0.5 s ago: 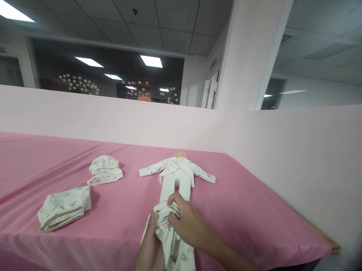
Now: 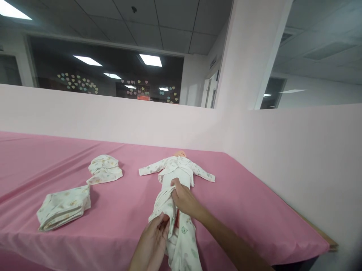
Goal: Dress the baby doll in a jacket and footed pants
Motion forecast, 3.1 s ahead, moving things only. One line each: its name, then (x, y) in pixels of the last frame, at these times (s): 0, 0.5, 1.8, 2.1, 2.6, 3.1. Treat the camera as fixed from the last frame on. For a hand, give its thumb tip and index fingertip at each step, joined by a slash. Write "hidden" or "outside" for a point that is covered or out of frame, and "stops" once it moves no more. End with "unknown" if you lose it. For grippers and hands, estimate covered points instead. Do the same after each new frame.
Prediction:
white patterned baby pants: (176, 226) (175, 228) (174, 228) (173, 228) (188, 221) (189, 226)
left hand: (164, 214)/(162, 213) (172, 214)/(170, 218) (165, 218)/(163, 210) (163, 217)/(159, 212) (160, 212)/(156, 206) (168, 203)/(168, 194)
right hand: (177, 190)/(171, 187) (170, 193)/(169, 189) (178, 197)/(177, 198) (183, 245)/(186, 234) (204, 213)/(207, 215) unknown

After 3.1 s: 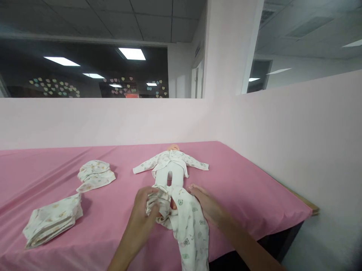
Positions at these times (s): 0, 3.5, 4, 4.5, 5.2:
white patterned baby pants: (182, 217) (176, 222) (177, 208) (169, 221) (166, 226)

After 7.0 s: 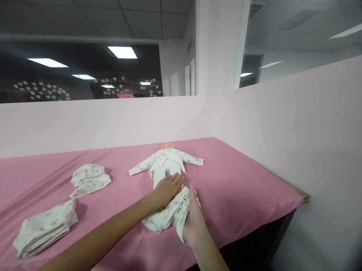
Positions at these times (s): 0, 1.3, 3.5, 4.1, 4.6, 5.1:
white patterned baby pants: (172, 212) (171, 205) (165, 196) (164, 194) (163, 194) (162, 198)
left hand: (178, 189)/(184, 180) (171, 192)/(178, 186) (157, 192)/(164, 185) (156, 193)/(156, 181) (143, 193)/(153, 180) (153, 189)/(146, 194)
right hand: (187, 184)/(176, 184) (177, 191)/(182, 195) unknown

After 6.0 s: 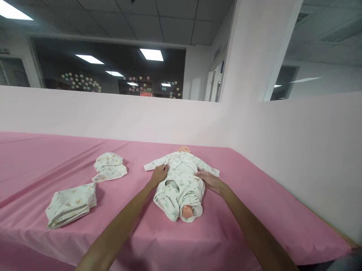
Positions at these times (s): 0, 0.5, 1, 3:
left hand: (170, 165)/(166, 172) (172, 166)/(172, 168) (168, 180)/(168, 180) (168, 154)/(174, 154)
right hand: (196, 175)/(195, 177) (196, 165)/(196, 168) (199, 180)/(199, 181) (176, 164)/(176, 167)

